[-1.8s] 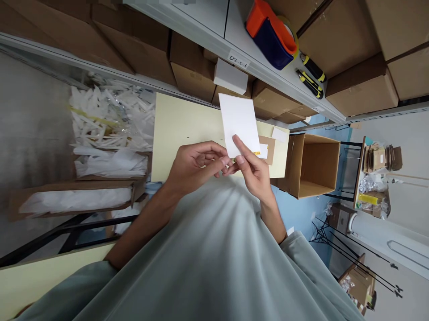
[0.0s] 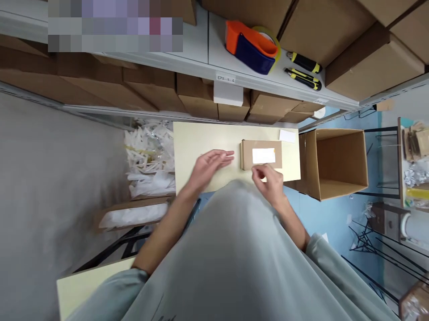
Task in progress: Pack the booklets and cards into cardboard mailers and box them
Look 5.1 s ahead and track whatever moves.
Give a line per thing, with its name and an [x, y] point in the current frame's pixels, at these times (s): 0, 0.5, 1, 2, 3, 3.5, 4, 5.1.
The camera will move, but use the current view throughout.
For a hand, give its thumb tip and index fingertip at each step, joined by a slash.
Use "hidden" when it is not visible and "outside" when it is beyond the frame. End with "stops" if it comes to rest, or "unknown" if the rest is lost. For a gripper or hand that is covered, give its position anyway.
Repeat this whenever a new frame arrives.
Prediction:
white adhesive label: [251, 158] [262, 156] [279, 160] [276, 170] [262, 155] stops
left hand: [223, 151]/[223, 154] [265, 159]/[259, 162] [283, 163]/[275, 164] [271, 160]/[265, 161] [253, 155]/[252, 156] [252, 155]/[252, 156] [252, 155]/[252, 156] [253, 148]/[251, 149]
right hand: [254, 170]/[252, 172] [262, 177]/[262, 182] [291, 151]/[287, 152] [296, 169]/[295, 172] [275, 155]/[274, 157] [275, 155]/[274, 157] [275, 156]/[273, 157] [273, 148]/[271, 152]

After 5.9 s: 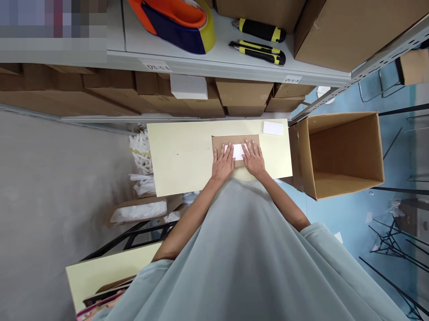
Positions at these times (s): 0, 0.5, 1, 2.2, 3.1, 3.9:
white adhesive label: [237, 152] [237, 152] hidden hidden [230, 157] [252, 154]
small brown cardboard mailer: [236, 150] [236, 150] [231, 155] [244, 157] [227, 158] [252, 157]
right hand: [242, 155]/[241, 143] [263, 162]/[264, 156] [255, 153]/[255, 159] [271, 155]/[269, 160] [248, 175]/[250, 176] [271, 179]/[268, 179]

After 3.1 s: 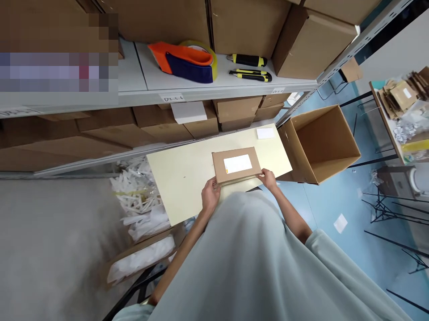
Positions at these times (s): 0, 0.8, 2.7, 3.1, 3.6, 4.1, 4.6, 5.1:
white adhesive label: [237, 164] [256, 156] hidden hidden hidden hidden hidden hidden
small brown cardboard mailer: [237, 165] [258, 159] [279, 161] [295, 144] hidden hidden hidden hidden
left hand: [219, 186]/[219, 178] [242, 172]/[237, 169] unknown
right hand: [258, 176]/[260, 176] [278, 173]/[276, 174] [280, 161]/[282, 160] [297, 146]/[296, 145] [282, 174]/[277, 160] outside outside outside

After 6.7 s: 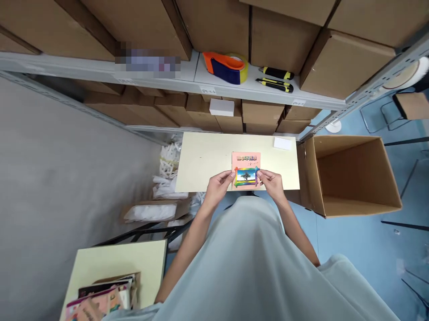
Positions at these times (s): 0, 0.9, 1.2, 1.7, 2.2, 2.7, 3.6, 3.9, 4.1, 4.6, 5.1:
pink booklet with tree picture: [246, 170] [214, 137] [197, 147] [198, 145] [203, 140] [212, 151] [213, 141] [213, 146] [214, 147] [208, 134] [209, 145]
left hand: [237, 173]/[238, 173] [220, 157]/[224, 154] [196, 151]/[204, 153] [194, 150]/[201, 152] [210, 160]/[217, 157] [208, 156]/[213, 158] [215, 156]/[217, 151] [205, 153]/[210, 156] [208, 155]/[214, 159] [208, 152]/[214, 153] [200, 148]/[204, 147]
right hand: [257, 173]/[253, 171] [213, 152]/[220, 147] [211, 151]/[215, 150] [218, 148]/[229, 142] [207, 151]/[213, 150] [225, 153]/[224, 155] [220, 151]/[221, 154] [224, 152]/[225, 153] [226, 150]/[227, 151] [200, 155]/[212, 145] [223, 149]/[225, 150]

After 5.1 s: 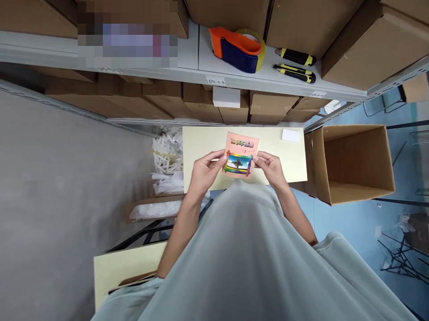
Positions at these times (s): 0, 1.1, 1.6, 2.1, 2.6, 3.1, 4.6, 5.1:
pink booklet with tree picture: [241, 155] [247, 161] [232, 160] [199, 161] [197, 142] stops
translucent white wrapping sheet: hidden hidden hidden hidden hidden hidden [160, 178] [124, 201]
left hand: [227, 156]/[225, 151] [234, 158]/[234, 163] [222, 163]/[220, 159] [185, 168]/[189, 162] [184, 154]/[187, 146] [171, 180]/[171, 170] [177, 201]/[176, 199] [127, 203]/[120, 203]
right hand: [252, 157]/[248, 154] [262, 159]/[261, 161] [247, 156]/[243, 158] [202, 167]/[207, 162] [201, 148]/[202, 146] [172, 171]/[175, 171] [172, 182]/[173, 182] [130, 202]/[131, 205]

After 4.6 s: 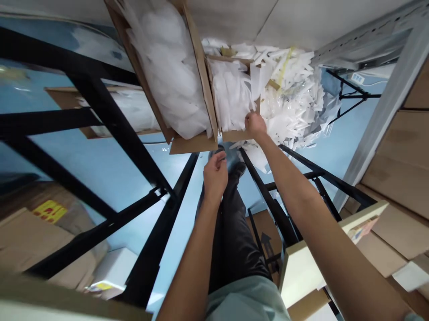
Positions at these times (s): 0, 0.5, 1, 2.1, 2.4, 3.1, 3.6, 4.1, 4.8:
translucent white wrapping sheet: [253, 100] [336, 194] outside [331, 259] [328, 252] [328, 274] [324, 272] [320, 268] [315, 269]
left hand: [226, 161]/[227, 153] [327, 200]/[307, 144] outside/[411, 299] [330, 263]/[329, 254] [320, 252]/[324, 248] [332, 278]/[334, 262] [333, 282]/[332, 263] [338, 268]/[339, 247] [333, 258]/[330, 257]
right hand: [247, 122]/[244, 121] [351, 246]/[333, 234] outside [327, 269]/[323, 258] [322, 268]/[318, 259] [328, 282]/[329, 270] [320, 276]/[324, 265] [302, 284]/[308, 272] [301, 285]/[296, 281]

